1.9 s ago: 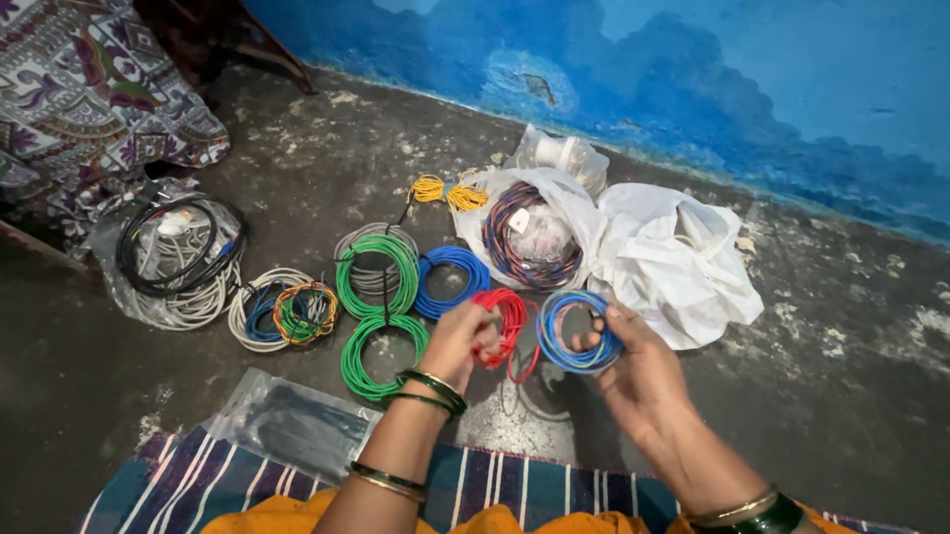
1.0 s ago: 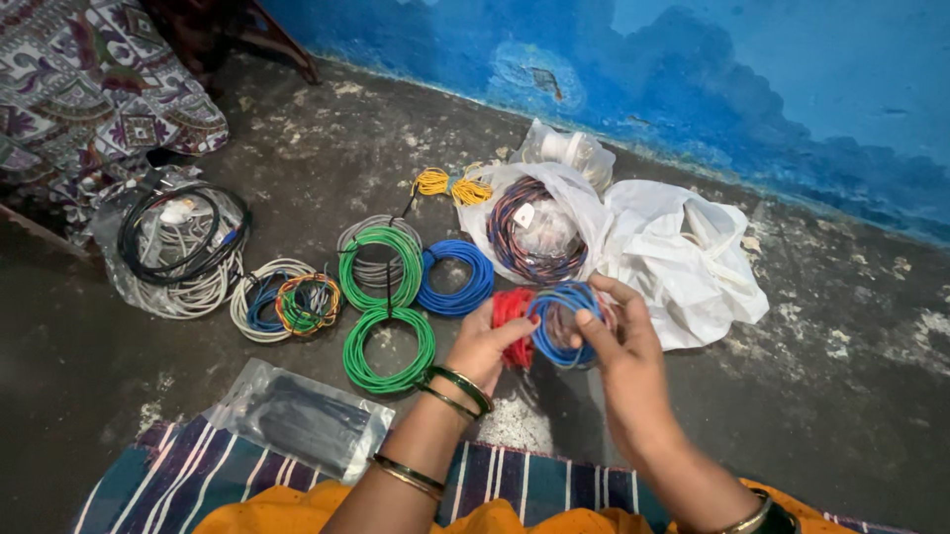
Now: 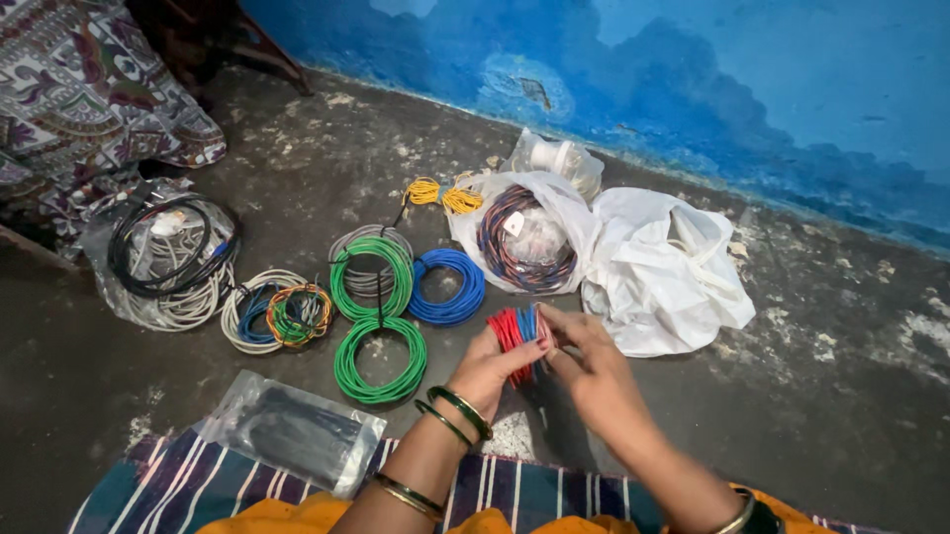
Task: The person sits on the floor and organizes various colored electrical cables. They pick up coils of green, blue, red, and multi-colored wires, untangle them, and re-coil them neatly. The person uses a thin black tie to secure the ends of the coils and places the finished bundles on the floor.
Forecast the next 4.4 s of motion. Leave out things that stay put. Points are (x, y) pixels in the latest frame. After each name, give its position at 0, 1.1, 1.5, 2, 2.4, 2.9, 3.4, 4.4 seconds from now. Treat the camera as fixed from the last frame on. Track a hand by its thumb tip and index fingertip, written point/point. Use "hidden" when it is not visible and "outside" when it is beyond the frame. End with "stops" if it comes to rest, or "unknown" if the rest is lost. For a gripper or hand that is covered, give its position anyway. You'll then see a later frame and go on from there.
red wire coil: (509, 344) (517, 329) (475, 313) (485, 379) (454, 368) stops
light blue and pink wire coil: (533, 335) (579, 349) (567, 360) (577, 336) (562, 341) (534, 346) (521, 377) (549, 349)
left hand: (538, 344)/(540, 329) (512, 314)/(527, 316) (460, 296)/(471, 302) (500, 345)/(483, 348) (543, 325)/(551, 328) (517, 302)/(516, 323) (535, 331)/(517, 343) (527, 314)/(534, 340)
right hand: (550, 359)/(541, 308) (597, 337)/(582, 309) (578, 342)/(565, 332) (595, 323)/(583, 305) (576, 335)/(574, 320) (542, 338)/(541, 319) (538, 366)/(534, 321) (568, 338)/(559, 336)

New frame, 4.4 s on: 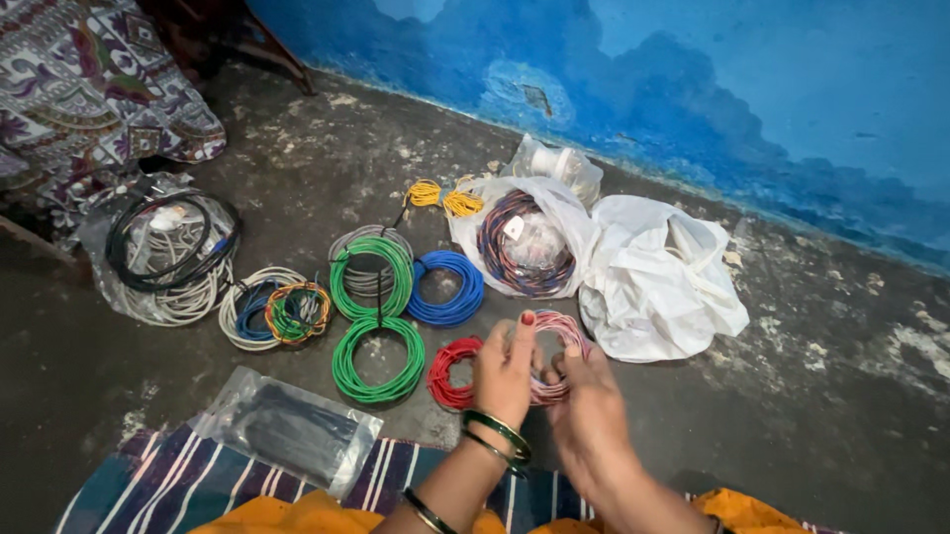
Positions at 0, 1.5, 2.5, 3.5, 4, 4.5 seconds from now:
light blue and pink wire coil: (549, 357) (635, 258) (632, 461) (569, 369) (585, 351) (519, 348)
left hand: (528, 322)/(535, 348) (639, 172)/(602, 231) (608, 393)/(621, 437) (549, 344)/(552, 340) (520, 332)/(517, 347) (506, 329)/(511, 331)
right hand: (569, 347)/(560, 345) (692, 215)/(670, 211) (675, 425)/(655, 425) (585, 345)/(574, 350) (594, 353)/(601, 350) (561, 387)/(578, 332)

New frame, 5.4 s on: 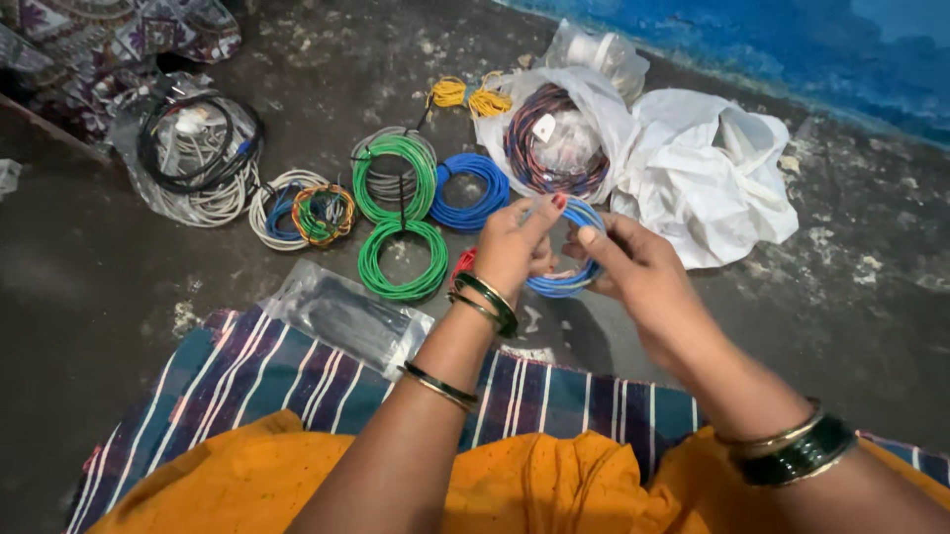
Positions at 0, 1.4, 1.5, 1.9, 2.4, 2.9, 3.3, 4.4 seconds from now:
orange, yellow, green and blue wire bundle: (315, 214) (315, 214) (315, 214) (315, 214) (325, 206) (270, 160) (413, 176) (425, 204)
left hand: (553, 202)/(560, 215) (531, 203)/(539, 234) (533, 202)/(538, 233) (454, 196)/(466, 195) (350, 210)/(273, 192) (257, 157)/(240, 145) (388, 163)/(413, 144) (392, 192)/(391, 167)
right hand: (580, 239)/(566, 229) (578, 248)/(564, 234) (577, 249)/(563, 234) (585, 240)/(571, 228) (587, 235)/(570, 223) (597, 235)/(584, 229) (601, 238)/(588, 233) (596, 242)/(592, 240)

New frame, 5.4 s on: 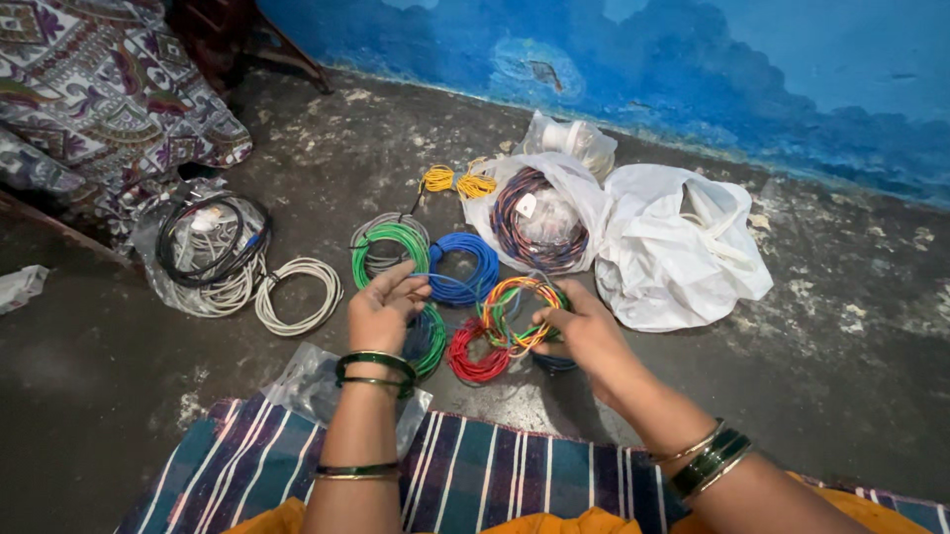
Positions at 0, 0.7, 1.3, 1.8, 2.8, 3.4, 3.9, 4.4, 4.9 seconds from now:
orange, yellow, green and blue wire bundle: (522, 314) (518, 305) (511, 305) (526, 301) (508, 329) (506, 315) (539, 298) (547, 286) (564, 273)
left hand: (413, 293)/(412, 259) (431, 347)/(405, 324) (446, 288)/(453, 290) (468, 292)/(459, 309) (445, 271)/(462, 275) (449, 289)/(448, 298) (462, 288)/(469, 287) (493, 295)/(498, 314) (422, 253)/(436, 283)
right hand: (544, 309)/(536, 298) (544, 304)/(534, 290) (540, 301)/(526, 284) (551, 298)/(536, 290) (526, 339)/(500, 326) (529, 322)/(511, 304) (543, 311)/(514, 288) (552, 309)/(517, 272) (563, 289)/(551, 269)

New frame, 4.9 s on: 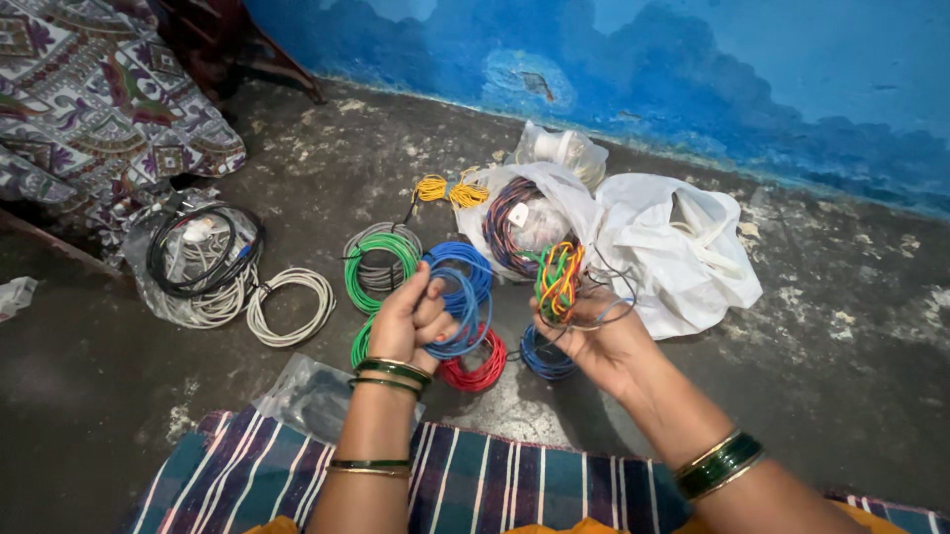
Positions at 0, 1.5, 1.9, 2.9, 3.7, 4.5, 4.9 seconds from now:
orange, yellow, green and blue wire bundle: (557, 283) (522, 324) (540, 325) (524, 331) (581, 268) (460, 304) (467, 321)
left hand: (417, 263)/(430, 292) (497, 308)/(495, 302) (523, 310)/(533, 298) (514, 306)/(512, 304) (547, 248)/(550, 251) (426, 275)/(426, 297) (446, 287)/(439, 309)
right hand: (557, 298)/(545, 278) (553, 330)/(547, 285) (557, 325)/(565, 278) (544, 318)/(539, 303) (636, 387)/(611, 352) (652, 329)/(640, 335) (699, 288)/(685, 284)

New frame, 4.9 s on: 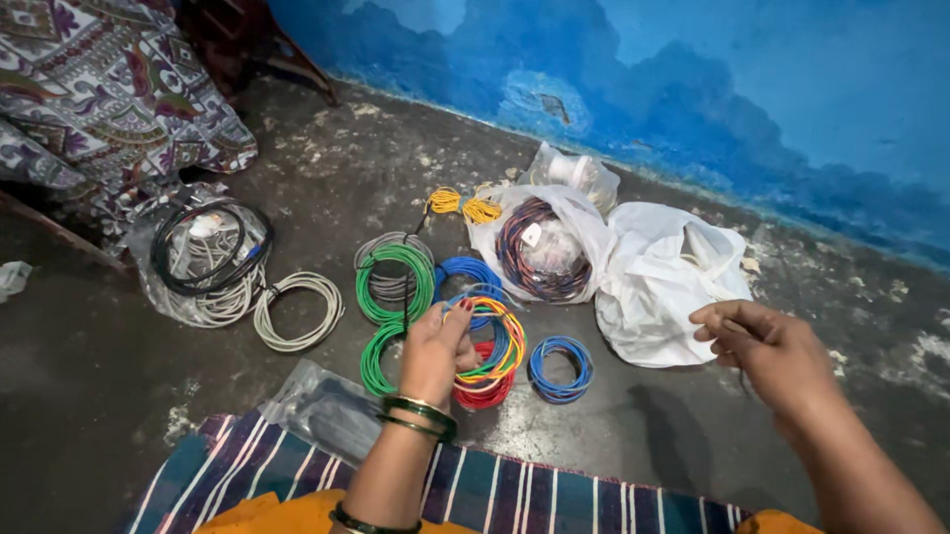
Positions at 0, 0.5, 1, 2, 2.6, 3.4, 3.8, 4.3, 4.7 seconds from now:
light blue and pink wire coil: (560, 369) (560, 369) (560, 369) (560, 369) (560, 369) (560, 369) (560, 369) (560, 369) (626, 421)
orange, yellow, green and blue wire bundle: (484, 341) (536, 370) (555, 396) (436, 333) (529, 367) (565, 422) (568, 403) (505, 348) (466, 336)
left hand: (465, 306)/(456, 327) (527, 338)/(525, 357) (562, 369)/(559, 375) (415, 300)/(423, 318) (523, 328)/(529, 335) (559, 348)/(570, 381) (559, 355)/(563, 370) (464, 300)/(475, 333) (424, 299)/(440, 324)
right hand: (717, 327)/(702, 321) (579, 379)/(578, 358) (628, 338)/(622, 339) (712, 313)/(685, 311) (619, 355)/(607, 307) (614, 365)/(603, 339) (608, 361)/(595, 352) (617, 357)/(600, 349) (593, 409)/(592, 363)

